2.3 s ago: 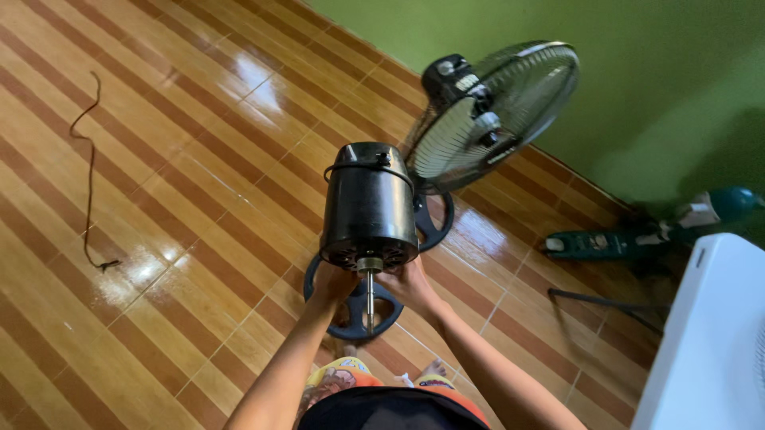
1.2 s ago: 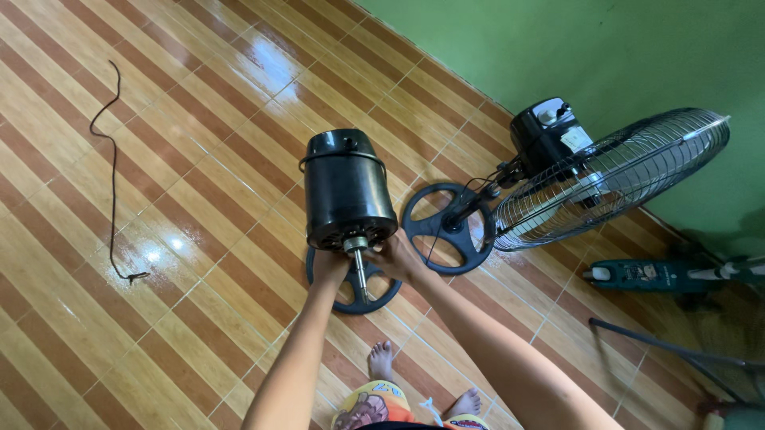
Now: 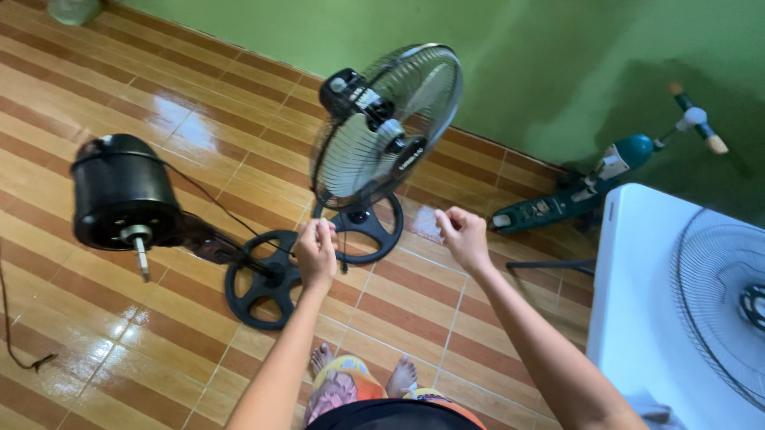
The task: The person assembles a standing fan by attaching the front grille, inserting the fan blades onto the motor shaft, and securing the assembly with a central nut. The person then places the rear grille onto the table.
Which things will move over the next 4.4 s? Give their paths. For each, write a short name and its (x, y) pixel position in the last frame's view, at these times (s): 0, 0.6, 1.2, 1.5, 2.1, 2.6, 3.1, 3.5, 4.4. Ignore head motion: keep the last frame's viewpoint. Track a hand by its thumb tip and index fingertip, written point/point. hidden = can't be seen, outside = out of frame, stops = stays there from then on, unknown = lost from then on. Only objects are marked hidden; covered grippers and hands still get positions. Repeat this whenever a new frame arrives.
black URBAN standing fan with grille: (382, 128) (382, 128) (382, 128) (395, 102) (394, 137) (403, 146) (460, 187) (529, 275) (530, 331)
left hand: (323, 221)/(329, 229) (335, 170)/(312, 153) (339, 159)/(325, 146) (338, 159)/(325, 147) (321, 151)/(317, 143) (314, 147)/(325, 147) (365, 165)/(380, 166) (438, 208)/(451, 213) (438, 242)/(442, 237)
right hand: (437, 213)/(439, 226) (486, 155)/(479, 160) (487, 108)/(482, 110) (489, 100)/(482, 104) (497, 101)/(473, 110) (513, 127)/(486, 132) (599, 194)/(556, 190) (679, 345)/(630, 318) (651, 408)/(640, 388)

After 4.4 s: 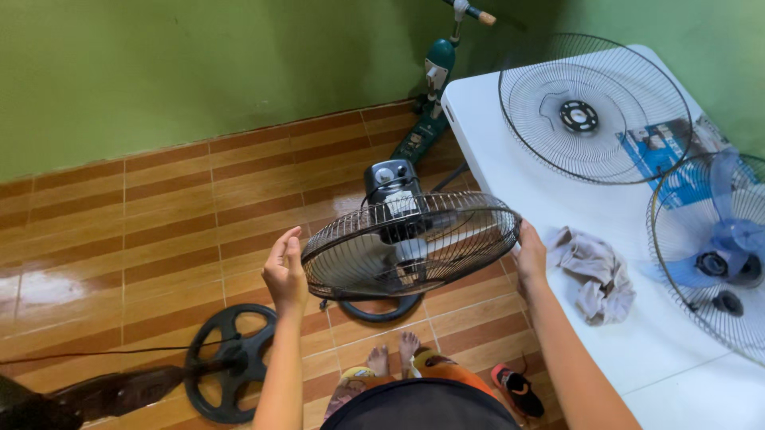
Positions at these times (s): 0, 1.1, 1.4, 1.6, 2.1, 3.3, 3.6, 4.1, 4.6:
black URBAN standing fan with grille: (409, 245) (402, 236) (401, 227) (400, 224) (391, 219) (393, 215) stops
left hand: (291, 238)/(296, 230) (319, 219)/(313, 209) (317, 203)/(309, 198) (305, 194)/(304, 197) (283, 182)/(294, 199) (454, 134)/(424, 113) (450, 136)/(422, 119) stops
right hand: (525, 225)/(514, 217) (514, 200)/(513, 215) (509, 187)/(510, 205) (504, 171)/(508, 192) (480, 144)/(494, 170) (485, 149)/(478, 160) (482, 148)/(471, 164) (476, 147)/(469, 159) (475, 150)/(469, 161)

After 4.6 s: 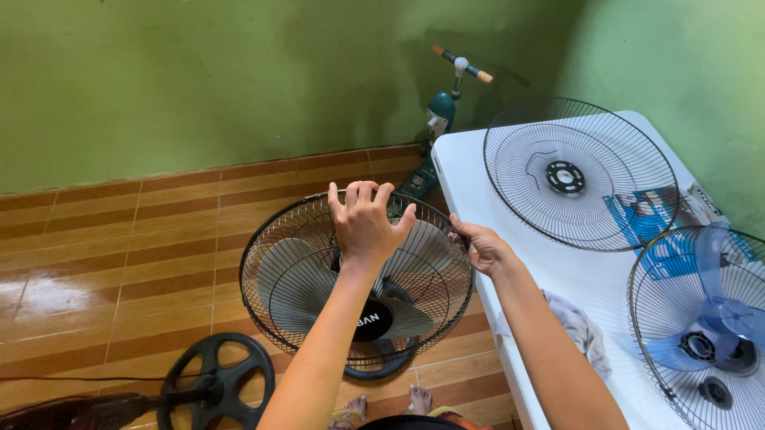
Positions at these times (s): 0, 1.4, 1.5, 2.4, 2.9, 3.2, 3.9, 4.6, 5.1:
right hand: (454, 215)/(449, 225) (455, 316)/(441, 319) (452, 321)/(439, 320) (456, 318)/(442, 319) (456, 315)/(445, 325) (453, 311)/(450, 335) (452, 315)/(446, 335) (450, 315)/(447, 335) (448, 320)/(445, 335)

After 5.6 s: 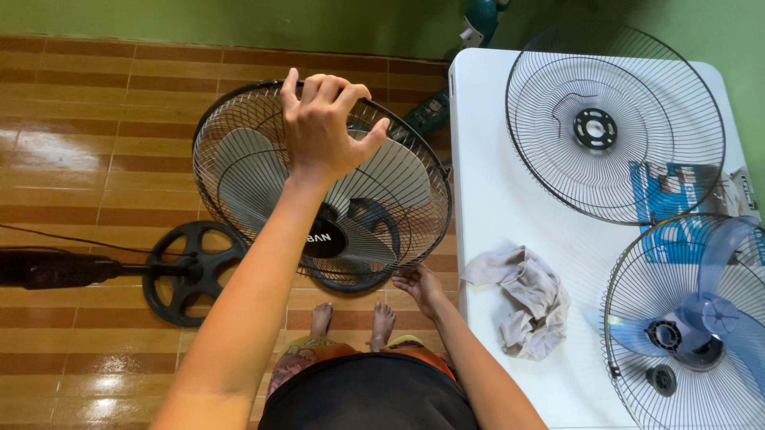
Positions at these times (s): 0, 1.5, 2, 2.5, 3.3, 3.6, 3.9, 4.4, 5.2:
black URBAN standing fan with grille: (323, 185) (285, 199) (307, 199) (304, 194) (299, 194) (303, 195) (311, 196) (297, 193) (318, 192)
left hand: (383, 120)/(362, 98) (177, 152)/(185, 151) (200, 178)/(219, 188) (220, 174)/(215, 197) (231, 170)/(247, 178) (232, 166)/(248, 180) (227, 168)/(230, 186) (205, 188)/(207, 197) (249, 227)/(265, 231)
right hand: (419, 263)/(403, 269) (325, 120)/(324, 114) (202, 114)/(229, 83) (208, 110)/(231, 86) (204, 111)/(230, 88) (206, 112)/(232, 89) (205, 113)/(231, 90) (206, 112)/(229, 88) (198, 110)/(223, 86)

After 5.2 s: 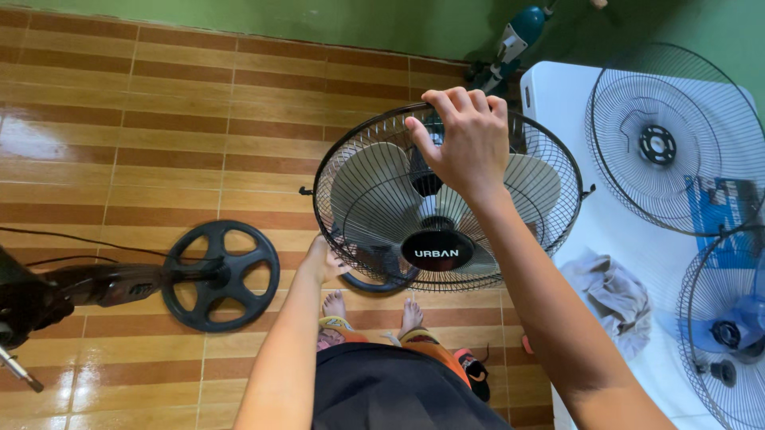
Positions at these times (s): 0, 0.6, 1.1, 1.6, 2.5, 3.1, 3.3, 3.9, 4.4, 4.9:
black URBAN standing fan with grille: (445, 199) (445, 200) (444, 205) (439, 198) (422, 180) (428, 191) (428, 191) (427, 188) (419, 190) (419, 191)
left hand: (328, 228)/(343, 233) (334, 243)/(368, 257) (360, 269)/(369, 265) (365, 281)/(364, 270) (365, 272)/(373, 279) (365, 273)/(366, 280) (365, 272)/(364, 282) (366, 263)/(369, 269) (365, 256)/(368, 261) (364, 250)/(381, 250)
right hand: (409, 120)/(432, 98) (409, 122)/(432, 100) (419, 141)/(432, 109) (426, 204)/(448, 166) unknown

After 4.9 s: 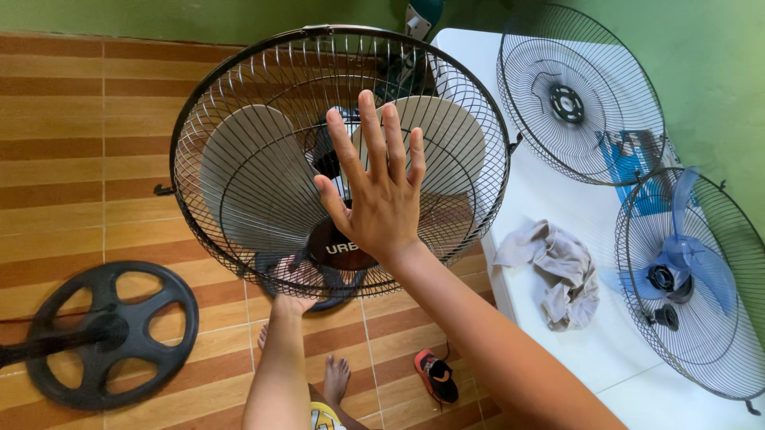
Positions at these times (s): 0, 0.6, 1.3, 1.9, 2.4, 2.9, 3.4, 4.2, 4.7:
black URBAN standing fan with grille: (339, 166) (339, 164) (340, 163) (372, 173) (384, 187) (376, 197) (373, 196) (369, 194) (364, 189)
left hand: (293, 255)/(314, 252) (283, 263)/(300, 266) (279, 261)/(285, 265) (204, 240)/(167, 228) (302, 225)/(208, 179) (295, 230)/(183, 186) (295, 232)/(187, 192) (285, 221)/(180, 194) (233, 186)/(195, 189)
right hand: (319, 175)/(336, 117) (318, 174)/(333, 116) (319, 173)/(334, 114) (333, 180)/(346, 122) (396, 204)/(455, 157) (455, 230)/(515, 204) (471, 223)/(508, 212) (485, 234)/(494, 227) (498, 213)/(479, 218)

